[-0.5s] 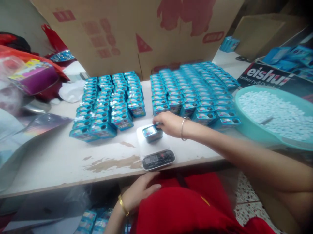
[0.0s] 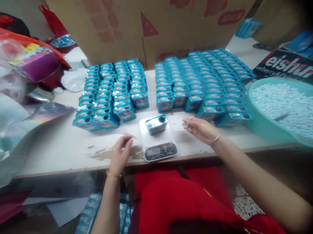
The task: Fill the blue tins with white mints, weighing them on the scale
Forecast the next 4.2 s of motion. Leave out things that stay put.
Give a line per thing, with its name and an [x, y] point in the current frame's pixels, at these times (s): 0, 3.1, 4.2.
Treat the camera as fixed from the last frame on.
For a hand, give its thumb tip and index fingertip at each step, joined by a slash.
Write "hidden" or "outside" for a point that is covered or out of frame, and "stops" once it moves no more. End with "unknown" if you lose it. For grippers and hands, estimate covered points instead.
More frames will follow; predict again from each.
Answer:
handful of white mints: [185, 124] hidden [185, 117]

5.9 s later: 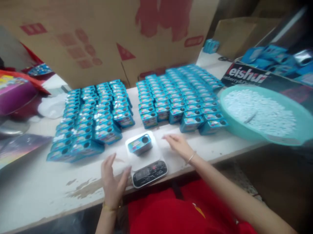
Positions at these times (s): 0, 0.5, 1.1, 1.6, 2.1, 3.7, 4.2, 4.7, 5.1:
blue mint tin: [140, 145] [173, 118] [177, 122] stops
blue mint tin: [109, 135] [109, 135] [108, 131] [119, 133] [140, 143] stops
left hand: [129, 164]/[118, 152] [175, 124]/[173, 115] [111, 135]/[108, 130] [122, 137]/[120, 138] [133, 145]/[128, 135] [137, 152]/[133, 139] [146, 145]/[142, 135] [124, 173]/[121, 167] [127, 174]/[123, 169]
right hand: [164, 135]/[163, 141] [175, 143]/[172, 148] [175, 145]/[176, 151] [178, 150]/[179, 149] [176, 156]/[176, 155] unknown

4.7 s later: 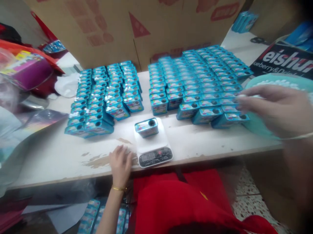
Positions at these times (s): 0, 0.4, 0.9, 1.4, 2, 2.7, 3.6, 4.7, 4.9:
left hand: [130, 153]/[128, 148] [133, 155]/[129, 150] [133, 155]/[129, 150] [133, 155]/[129, 151] [133, 155]/[130, 150] [134, 155]/[130, 150] [135, 148]/[126, 138] [137, 103]/[137, 101] [138, 104]/[136, 104]

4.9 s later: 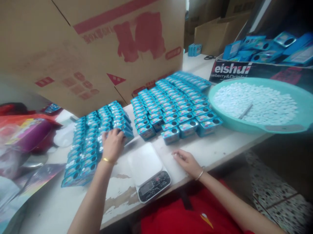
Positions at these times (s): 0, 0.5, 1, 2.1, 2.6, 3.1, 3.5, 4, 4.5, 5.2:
blue mint tin: [125, 135] [141, 157] [140, 157] [135, 160] [134, 161] [137, 158] [143, 151] [154, 127] [155, 125] [153, 130]
left hand: [126, 138]/[125, 138] [143, 159]/[139, 155] [122, 182]/[121, 179] [130, 168]/[128, 161] [134, 168]/[135, 166] [132, 163]/[133, 158] [143, 156]/[135, 139] [156, 132]/[154, 122] [157, 131]/[157, 120] [126, 130]/[125, 127]
right hand: [174, 156]/[173, 156] [177, 155]/[176, 151] [173, 158]/[177, 159] [145, 163]/[150, 168] [146, 165]/[147, 176] [184, 156]/[182, 156] [186, 155]/[184, 158] stops

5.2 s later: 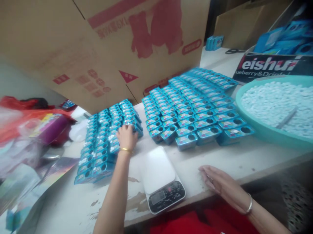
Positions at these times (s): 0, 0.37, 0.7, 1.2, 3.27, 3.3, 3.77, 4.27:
blue mint tin: [134, 130] [133, 135] [155, 164] [151, 164] stops
left hand: [138, 132]/[136, 128] [135, 138]/[133, 138] [156, 167]/[152, 167] [131, 180]/[128, 179] unknown
right hand: [206, 169]/[201, 171] [204, 174]/[200, 171] [201, 173]/[200, 173] [201, 176]/[200, 175] [297, 97]/[306, 102] [287, 100]/[293, 104] [154, 161]/[153, 164] [150, 161]/[146, 163]

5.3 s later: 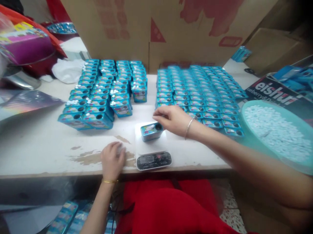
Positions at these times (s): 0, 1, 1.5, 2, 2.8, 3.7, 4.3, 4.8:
left hand: [124, 149]/[122, 145] [124, 149]/[122, 145] [139, 139]/[139, 130] [158, 135]/[158, 128] [127, 150]/[127, 145] [130, 149]/[129, 140] [154, 137]/[156, 125] [147, 139]/[150, 130]

